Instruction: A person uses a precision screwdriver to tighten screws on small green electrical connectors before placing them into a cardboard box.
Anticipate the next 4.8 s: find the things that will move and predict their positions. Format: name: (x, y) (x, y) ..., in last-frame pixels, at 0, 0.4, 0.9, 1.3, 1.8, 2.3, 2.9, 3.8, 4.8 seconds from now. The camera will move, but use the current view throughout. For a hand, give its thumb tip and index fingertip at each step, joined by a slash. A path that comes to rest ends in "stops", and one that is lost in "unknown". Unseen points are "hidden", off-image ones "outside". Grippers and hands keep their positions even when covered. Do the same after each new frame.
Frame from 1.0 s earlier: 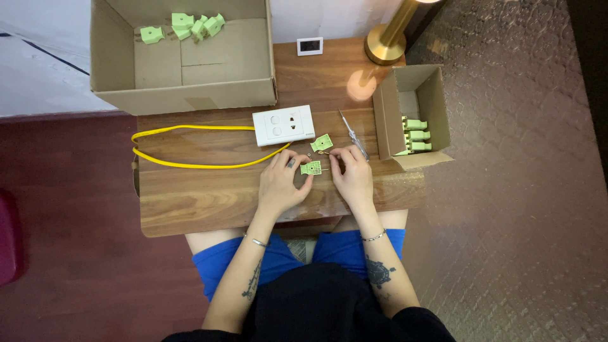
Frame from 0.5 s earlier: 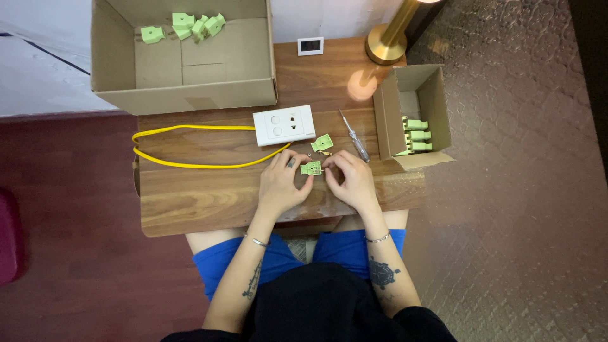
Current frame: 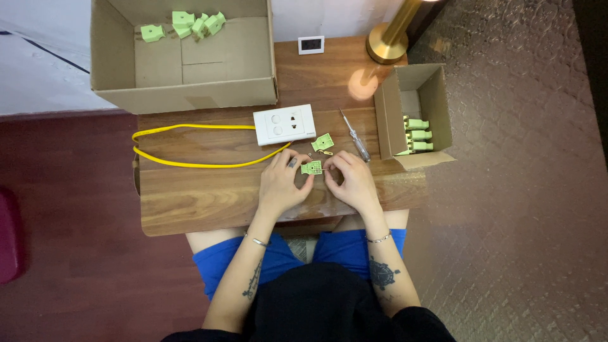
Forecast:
small brass plug pin: (324, 169) (324, 168) (325, 157) stops
left hand: (311, 179)/(309, 164) (311, 179)/(309, 164) (311, 179)/(309, 164) (311, 179)/(309, 163) (279, 155)/(283, 149) (290, 157)/(289, 158) (301, 170)/(300, 169) (295, 167)/(300, 167) (292, 165)/(299, 166)
right hand: (327, 174)/(326, 170) (326, 173)/(326, 170) (331, 163)/(329, 158) (321, 173)/(319, 163) (314, 177)/(317, 160) (315, 175)/(318, 161) (315, 175)/(318, 161) (315, 174)/(323, 157) unknown

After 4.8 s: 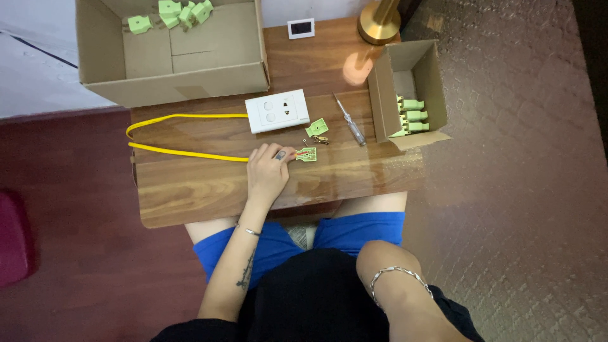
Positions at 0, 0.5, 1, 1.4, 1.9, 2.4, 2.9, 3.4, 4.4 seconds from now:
small brass plug pin: (321, 143) (321, 143) (321, 143) (321, 143) (321, 143) (321, 143) (322, 143) (322, 143) (318, 155)

